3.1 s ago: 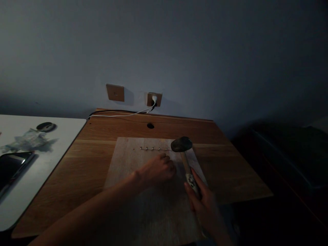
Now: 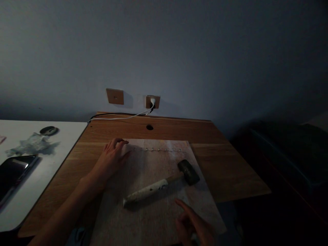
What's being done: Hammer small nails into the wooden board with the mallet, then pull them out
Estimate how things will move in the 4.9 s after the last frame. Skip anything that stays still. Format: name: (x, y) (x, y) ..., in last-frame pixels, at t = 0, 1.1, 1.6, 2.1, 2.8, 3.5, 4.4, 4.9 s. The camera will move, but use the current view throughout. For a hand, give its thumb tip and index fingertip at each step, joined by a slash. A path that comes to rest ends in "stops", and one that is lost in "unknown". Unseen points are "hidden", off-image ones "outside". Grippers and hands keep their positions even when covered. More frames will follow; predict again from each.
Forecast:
mallet with dark head and wooden handle: (164, 183) (164, 183) (220, 160) (157, 182) stops
pale wooden board: (155, 182) (155, 182) (212, 160) (148, 180) stops
left hand: (129, 152)/(128, 144) (184, 192)/(188, 185) (195, 203)/(193, 188) (98, 208)/(109, 192) (127, 149)/(134, 149) (133, 148)/(134, 151) (134, 150)/(137, 151) (131, 153)/(132, 155)
right hand: (177, 217)/(172, 202) (262, 193)/(263, 188) (253, 180)/(254, 178) (227, 185)/(224, 183) (171, 145)/(168, 147) (159, 147)/(159, 148) (147, 147)/(144, 148) (141, 148)/(138, 149)

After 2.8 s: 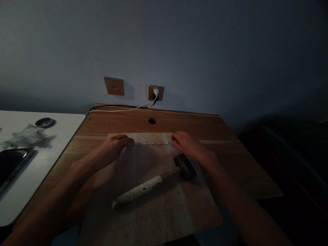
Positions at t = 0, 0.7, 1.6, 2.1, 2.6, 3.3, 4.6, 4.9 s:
left hand: (127, 144)/(134, 144) (133, 143)/(135, 146) (135, 145)/(138, 146) (131, 148)/(133, 150) (137, 148)/(141, 145) (141, 151)/(144, 147) (158, 159)/(161, 141) (163, 156)/(169, 151)
right hand: (175, 141)/(172, 143) (162, 143)/(162, 144) (149, 142)/(146, 143) (142, 143)/(139, 144) (148, 144)/(142, 143) (153, 144)/(154, 145) (168, 143)/(162, 144) (181, 141)/(177, 141)

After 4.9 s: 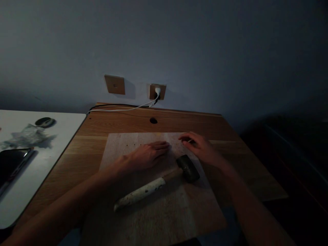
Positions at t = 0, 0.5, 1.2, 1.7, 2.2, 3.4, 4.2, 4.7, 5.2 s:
mallet with dark head and wooden handle: (160, 182) (160, 182) (113, 180) (154, 183) (174, 188) (257, 199) (220, 195) stops
pale wooden board: (149, 177) (149, 177) (114, 174) (148, 178) (162, 180) stops
left hand: (165, 157)/(171, 151) (131, 177)/(139, 161) (47, 200)/(52, 184) (92, 202)/(95, 186) (135, 169)/(139, 162) (177, 148)/(181, 150) (185, 147)/(190, 148) (187, 148)/(189, 145) (185, 149)/(189, 145)
right hand: (184, 141)/(179, 141) (207, 176)/(202, 168) (169, 187)/(166, 175) (203, 184)/(201, 176) (223, 195)/(219, 187) (249, 197)/(237, 182) (216, 199)/(208, 189) stops

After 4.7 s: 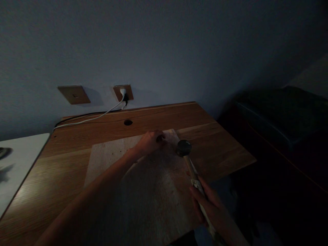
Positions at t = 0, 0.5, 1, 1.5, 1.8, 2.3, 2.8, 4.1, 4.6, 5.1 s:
mallet with dark head and wooden handle: (194, 178) (195, 178) (195, 174) (188, 166) (186, 164) (186, 165) (182, 166) (181, 167) (183, 165) (185, 165)
right hand: (189, 184)/(187, 176) (189, 185)/(187, 174) (190, 178)/(189, 173) (180, 166)/(180, 162) (177, 164)/(178, 161) (177, 163)/(178, 159) (176, 166)/(175, 159) (174, 166)/(174, 159) (175, 165)/(174, 160) (178, 165)/(178, 161)

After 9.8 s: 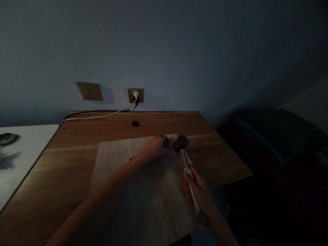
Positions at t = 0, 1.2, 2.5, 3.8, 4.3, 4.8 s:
mallet with dark head and wooden handle: (189, 173) (188, 171) (182, 169) (182, 181) stops
left hand: (166, 147)/(167, 144) (159, 145)/(161, 143) (159, 147)/(161, 145) (143, 151)/(145, 152) (149, 147)/(152, 150) (151, 147)/(155, 146)
right hand: (182, 169)/(181, 170) (183, 170)/(181, 171) (177, 168)/(174, 163) (177, 180)/(176, 174) stops

